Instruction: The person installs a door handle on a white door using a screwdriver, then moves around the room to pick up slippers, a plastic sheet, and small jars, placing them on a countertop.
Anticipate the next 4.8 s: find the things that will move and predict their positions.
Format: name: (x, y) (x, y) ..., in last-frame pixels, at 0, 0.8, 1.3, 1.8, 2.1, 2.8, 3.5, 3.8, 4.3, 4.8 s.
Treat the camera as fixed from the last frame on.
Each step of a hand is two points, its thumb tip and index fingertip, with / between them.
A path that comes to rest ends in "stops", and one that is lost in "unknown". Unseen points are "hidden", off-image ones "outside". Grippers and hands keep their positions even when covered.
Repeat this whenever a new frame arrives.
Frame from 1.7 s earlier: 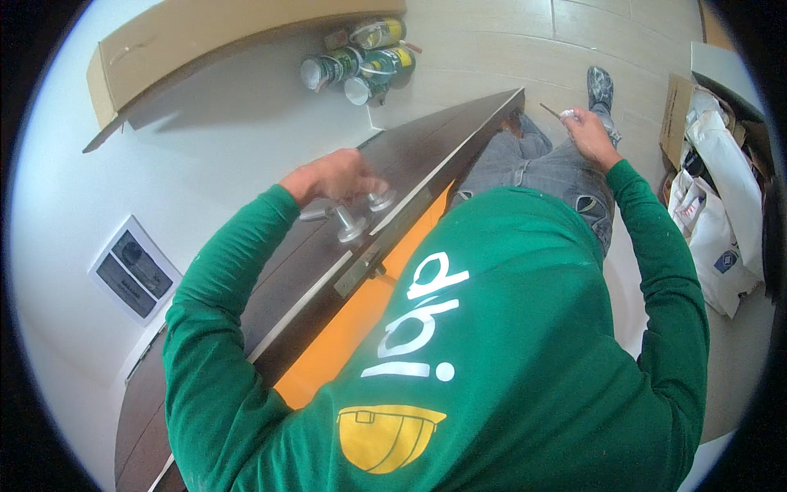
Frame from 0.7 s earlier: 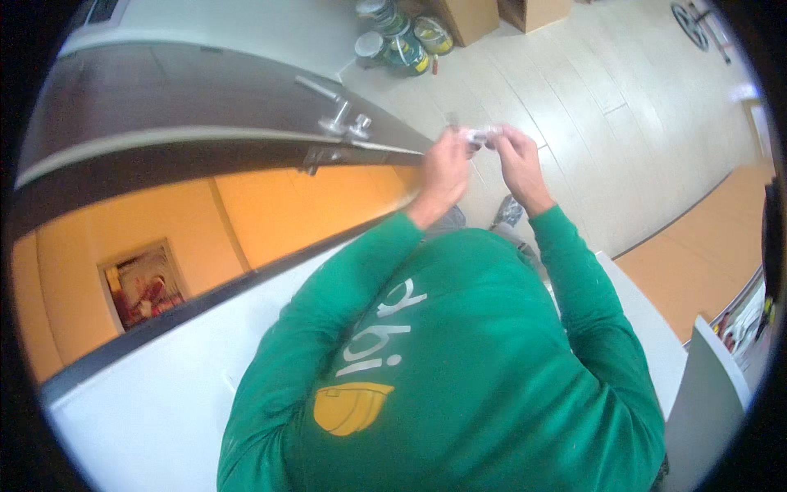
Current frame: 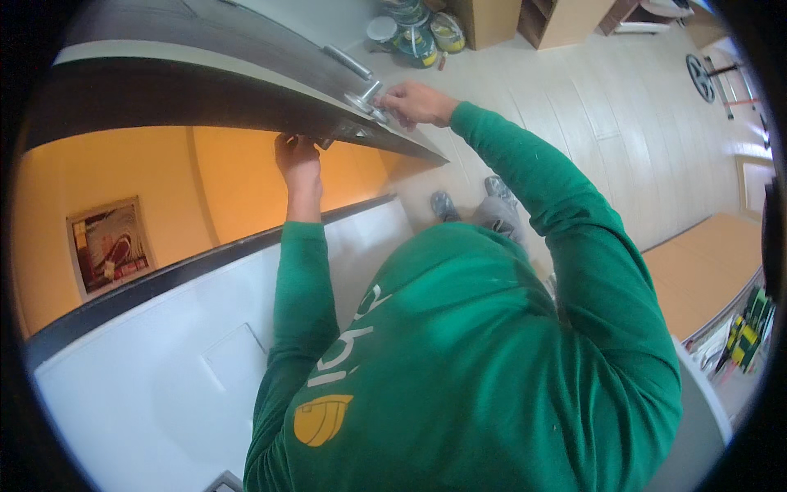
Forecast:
dark brown door: (252, 80) (263, 105) (271, 103) (276, 104) (285, 101) (289, 102) (305, 106) stops
left hand: (301, 133)/(298, 129) (308, 133)/(295, 125) (312, 130)/(299, 122) (314, 129)/(294, 121) (313, 130)/(297, 122) (311, 132)/(296, 121) (318, 131)/(304, 119) stops
right hand: (375, 101)/(388, 114) (385, 101)/(401, 108) (377, 105)/(393, 118) (385, 96)/(401, 109) (389, 91)/(397, 101) (376, 103)/(385, 116) (388, 109)/(384, 92) (378, 98)/(394, 115) (386, 105)/(391, 106) (383, 112)/(392, 113)

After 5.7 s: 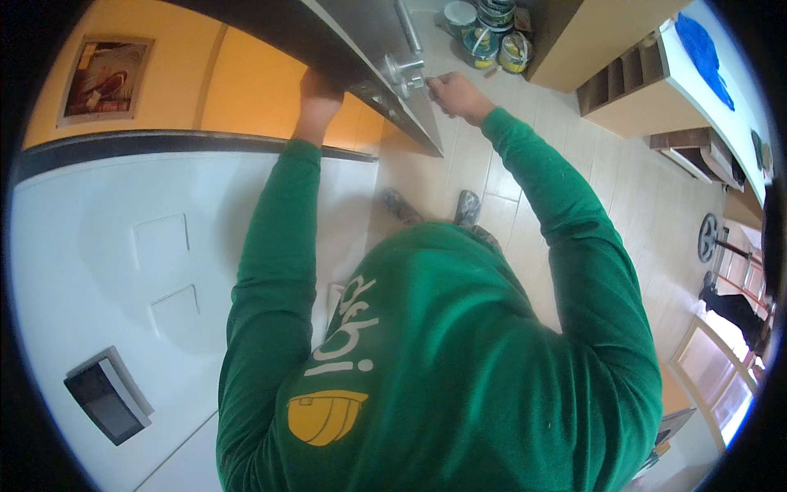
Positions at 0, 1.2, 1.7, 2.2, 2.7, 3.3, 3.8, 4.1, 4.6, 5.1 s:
dark brown door: (350, 39) (307, 58) (307, 50) (294, 47) (291, 46) (283, 49) (285, 45) (291, 45) (287, 50) (290, 52)
thin metal file: hidden (298, 170) (325, 214) (330, 206) (332, 198) (333, 198) (330, 196) (307, 183) (295, 143) (296, 143)
left hand: (342, 71)/(338, 55) (302, 168)/(309, 171) (328, 213)/(331, 211) (335, 204)/(333, 201) (335, 199)/(334, 195) (336, 200)/(335, 196) (333, 198)/(333, 194) (312, 178)/(309, 172) (301, 134)/(290, 131) (306, 135)/(295, 132)
right hand: (426, 87)/(428, 92) (372, 83)/(365, 104) (338, 94)/(349, 99) (330, 92)/(331, 108) (321, 96)/(330, 103) (318, 106)/(331, 99) (312, 102)/(326, 98) (326, 90)/(326, 108) (328, 109)/(331, 99) (335, 105)/(341, 104)

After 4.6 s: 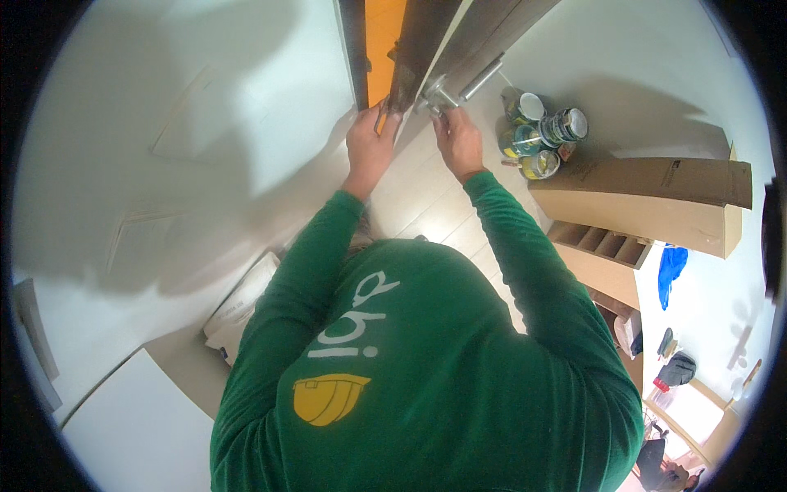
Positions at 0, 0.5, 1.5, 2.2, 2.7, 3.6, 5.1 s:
dark brown door: (461, 43) (461, 47) (465, 46) (469, 41) (474, 43) (449, 27) (452, 26)
thin metal file: (381, 118) (387, 121) (391, 122) (390, 132) (389, 161) (380, 171) (377, 170)
left hand: (397, 117)/(384, 102) (406, 125)/(393, 110) (405, 123)/(394, 109) (402, 133)/(393, 121) (399, 159)/(395, 154) (384, 176)/(384, 174) (381, 176)/(381, 173)
right hand: (435, 118)/(444, 113) (443, 122)/(442, 122) (450, 113)/(436, 130) (445, 130)/(453, 120) (445, 128)/(456, 120) (420, 91)/(410, 108) (402, 80)/(412, 91)

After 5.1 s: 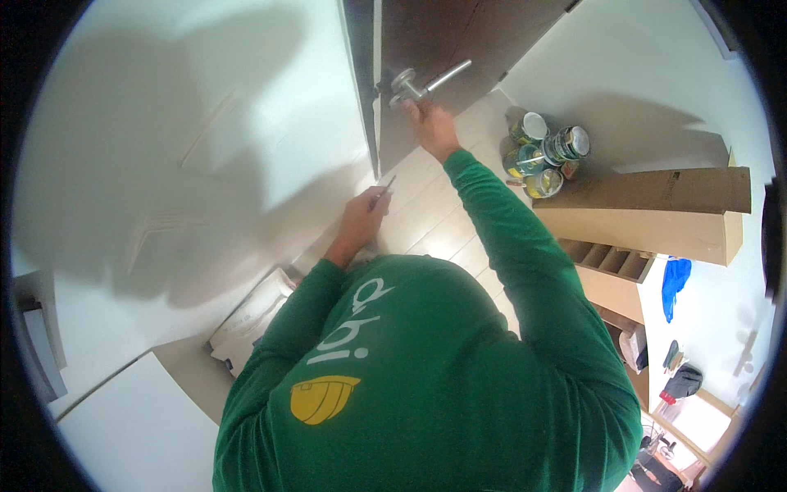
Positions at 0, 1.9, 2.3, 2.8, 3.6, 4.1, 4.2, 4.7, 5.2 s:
dark brown door: (455, 49) (535, 16) stops
thin metal file: (384, 191) (488, 182) (535, 256) (583, 369) (601, 442) (588, 471) (590, 470) (572, 459) (579, 456)
left hand: (387, 197)/(387, 194) (496, 184)/(477, 181) (539, 265)/(526, 258) (607, 357)/(602, 350) (603, 445)/(599, 445) (603, 461)/(602, 461) (603, 465)/(602, 464) (616, 477)/(615, 478) (613, 477)/(613, 476)
right hand: (407, 104)/(417, 114) (480, 291)/(470, 301) (486, 328)/(474, 332) (503, 386)/(495, 381) (596, 444)/(595, 440) (588, 470)/(586, 468) (589, 469)/(587, 467) (570, 459)/(567, 459) (576, 459)/(573, 458)

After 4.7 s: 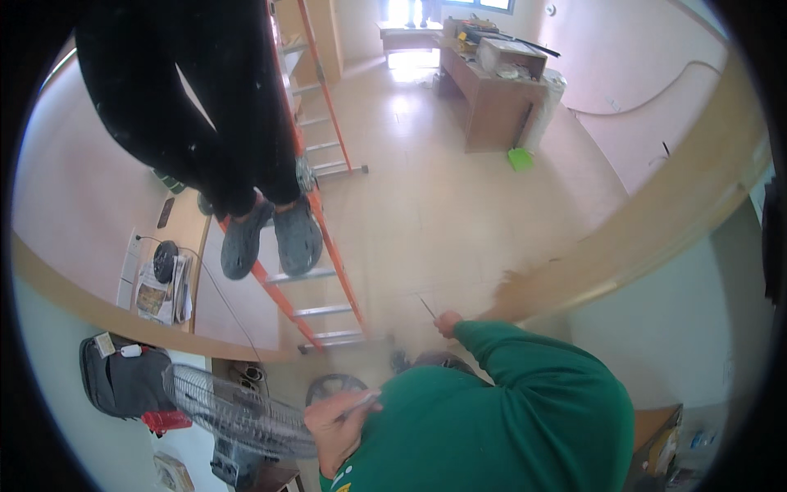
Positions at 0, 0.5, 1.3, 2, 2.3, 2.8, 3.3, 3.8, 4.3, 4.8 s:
thin metal file: (429, 310) (406, 258) (364, 176) (202, 216) (194, 225) (197, 207) (171, 197) (180, 199) hidden hidden
black zippered pouch: (165, 261) (165, 261) (165, 261) (165, 261) (165, 261) (170, 288) (144, 289) (177, 196) (196, 205) (209, 226)
left hand: (366, 399)/(368, 393) (363, 239)/(364, 236) (324, 132)/(316, 131) (261, 182)/(251, 190) (183, 228)/(179, 241) (153, 297)/(157, 304) (126, 284)/(127, 293) (164, 208)/(166, 210) (192, 211)/(192, 217) (189, 231)/(187, 236)
right hand: (435, 326)/(440, 328) (417, 264)/(419, 270) (372, 176)/(378, 181) (215, 208)/(223, 212) (203, 214)/(209, 220) (205, 197)/(209, 202) (180, 188)/(180, 194) (185, 190)/(187, 192) (196, 202)/(192, 207) (198, 229)/(197, 238)

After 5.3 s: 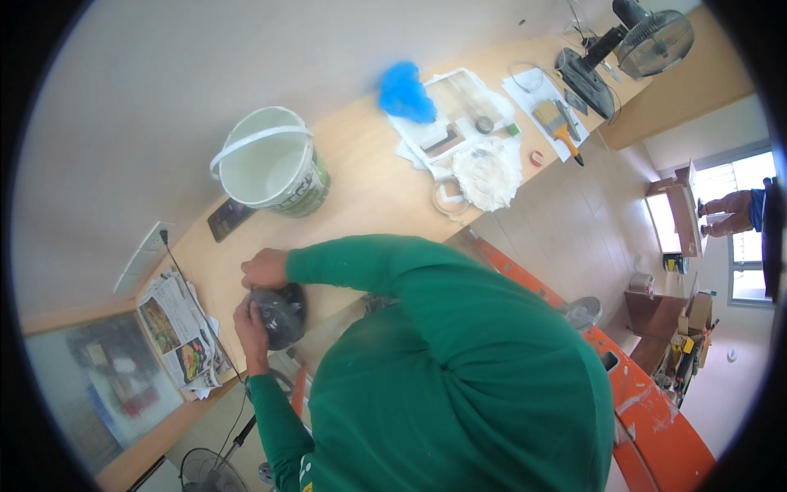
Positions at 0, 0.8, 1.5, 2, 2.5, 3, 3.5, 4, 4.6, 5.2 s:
black zippered pouch: (278, 315) (252, 313) (187, 340) (194, 340) (205, 342) stops
small red tape roll: (536, 159) (536, 159) hidden hidden (387, 225) (264, 352) (278, 382) (251, 328) (229, 273) (227, 268)
small green box: (513, 129) (513, 129) (513, 129) (513, 129) (373, 218) (290, 372) (295, 384) (362, 390) hidden hidden
left hand: (247, 304)/(244, 296) (224, 321)/(223, 314) (175, 367)/(177, 356) (170, 354)/(167, 358) (300, 307)/(282, 288) (274, 374)/(275, 359) (290, 387)/(290, 380) (364, 389)/(344, 393) (398, 416)/(376, 421) (440, 422)/(433, 419)
right hand: (262, 288)/(255, 287) (262, 285)/(255, 281) (534, 143)/(550, 139) (516, 133)/(528, 131) (388, 225)/(362, 220) (273, 360)/(255, 356) (286, 394)/(269, 390) (335, 389)/(358, 383) (231, 278)/(220, 266) (399, 372)/(394, 369)

